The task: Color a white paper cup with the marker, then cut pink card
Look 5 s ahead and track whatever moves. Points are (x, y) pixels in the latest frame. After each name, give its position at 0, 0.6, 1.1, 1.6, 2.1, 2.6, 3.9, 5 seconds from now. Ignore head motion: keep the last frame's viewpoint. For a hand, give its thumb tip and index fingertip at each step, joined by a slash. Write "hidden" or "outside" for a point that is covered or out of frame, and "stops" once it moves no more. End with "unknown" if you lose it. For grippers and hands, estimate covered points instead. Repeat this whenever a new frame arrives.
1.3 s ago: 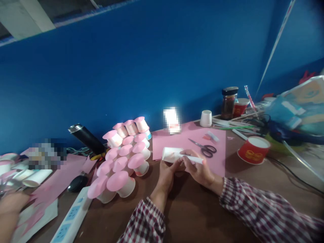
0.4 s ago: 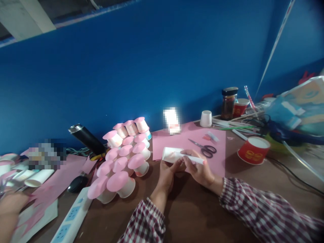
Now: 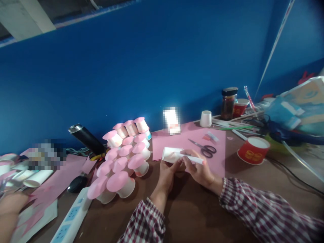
left hand: (182, 159)/(180, 153) (182, 159)/(179, 152) (181, 159)/(179, 152) (182, 159)/(179, 152) (181, 159)/(178, 151) (181, 159)/(177, 152) (181, 160)/(177, 151) (180, 159)/(171, 151)

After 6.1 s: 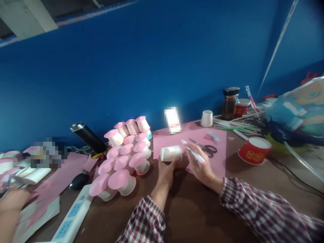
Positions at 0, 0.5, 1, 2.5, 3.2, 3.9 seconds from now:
white paper cup: (171, 153) (170, 150) (166, 151) (164, 161) (162, 165) (164, 159)
left hand: (179, 157)/(174, 150) (175, 156)/(170, 148) (173, 157)/(160, 150) (158, 169)/(164, 162) (155, 167)/(166, 160) (168, 166)/(160, 157)

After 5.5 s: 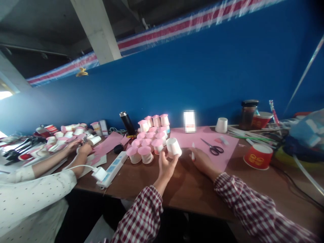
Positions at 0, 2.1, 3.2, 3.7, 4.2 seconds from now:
white paper cup: (174, 147) hidden (184, 153) stops
white marker: (193, 153) (198, 146) (200, 139) (201, 139) hidden
right hand: (192, 155)/(188, 150) (196, 149)/(194, 141) (204, 142)/(203, 139) (203, 143)/(202, 143) unknown

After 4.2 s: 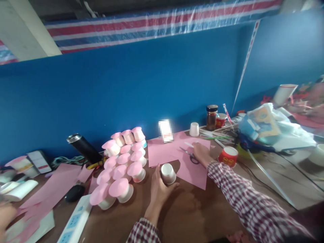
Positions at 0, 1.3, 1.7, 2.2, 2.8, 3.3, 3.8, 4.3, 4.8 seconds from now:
white paper cup: (168, 173) (168, 173) (168, 173) (168, 173) (169, 171) (158, 170) stops
white marker: hidden (191, 184) (192, 176) (197, 175) (200, 144) (201, 140) (193, 156) (199, 152) (201, 149)
orange-red marker cap: hidden (181, 197) (178, 191) hidden hidden hidden hidden hidden hidden
black-handled scissors: (191, 157) (191, 157) (191, 157) (191, 157) (191, 157) (191, 157) (192, 154) (202, 152) (206, 148)
pink card sheet: (194, 161) (194, 161) (194, 161) (194, 161) (194, 161) (194, 161) (194, 161) (193, 165) (187, 175)
left hand: (175, 182)/(158, 164) (182, 202)/(184, 198) (174, 189)/(174, 188) (183, 193)/(181, 189) (171, 178)/(160, 167) (160, 176)/(147, 167) (195, 202)/(193, 189) (206, 211)/(196, 185) (186, 232)/(184, 203)

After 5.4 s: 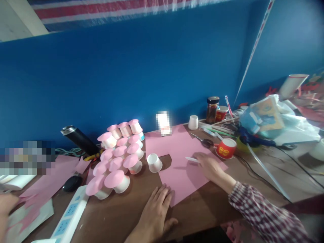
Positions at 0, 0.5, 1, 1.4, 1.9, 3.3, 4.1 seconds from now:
white paper cup: (154, 163) (155, 162) (154, 142) stops
white marker: (193, 160) (193, 162) (194, 162) (192, 160) (185, 156) (173, 162) (147, 179)
pink card sheet: (189, 169) (191, 168) (189, 166) (188, 164) (186, 160) stops
red paper cup: (226, 148) (226, 148) (226, 148) (226, 148) (226, 148) (222, 149) (167, 173)
left hand: (176, 222)/(174, 193) (158, 165)/(147, 151) (157, 144)/(147, 133) (160, 143)/(148, 132) (189, 177)/(188, 167) (180, 173)/(178, 170) (156, 189)/(154, 184)
right hand: (199, 162)/(193, 158) (200, 164)/(194, 158) (199, 164)/(192, 157) (198, 163)/(191, 156) (182, 160)/(176, 154) (221, 143)/(222, 134) (164, 175)/(162, 160)

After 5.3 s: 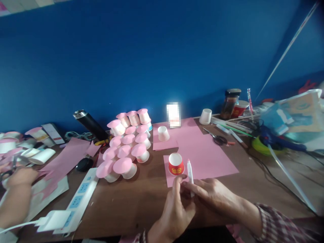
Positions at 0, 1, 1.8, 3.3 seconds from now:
white marker: (190, 174) (202, 160) stops
pink card sheet: (199, 155) (197, 152) (194, 151) (194, 151)
left hand: (192, 199)/(185, 177) (171, 191)/(169, 176) (167, 172)/(160, 159) (177, 164)/(165, 154)
right hand: (194, 201)/(183, 185) (206, 168)/(197, 162) stops

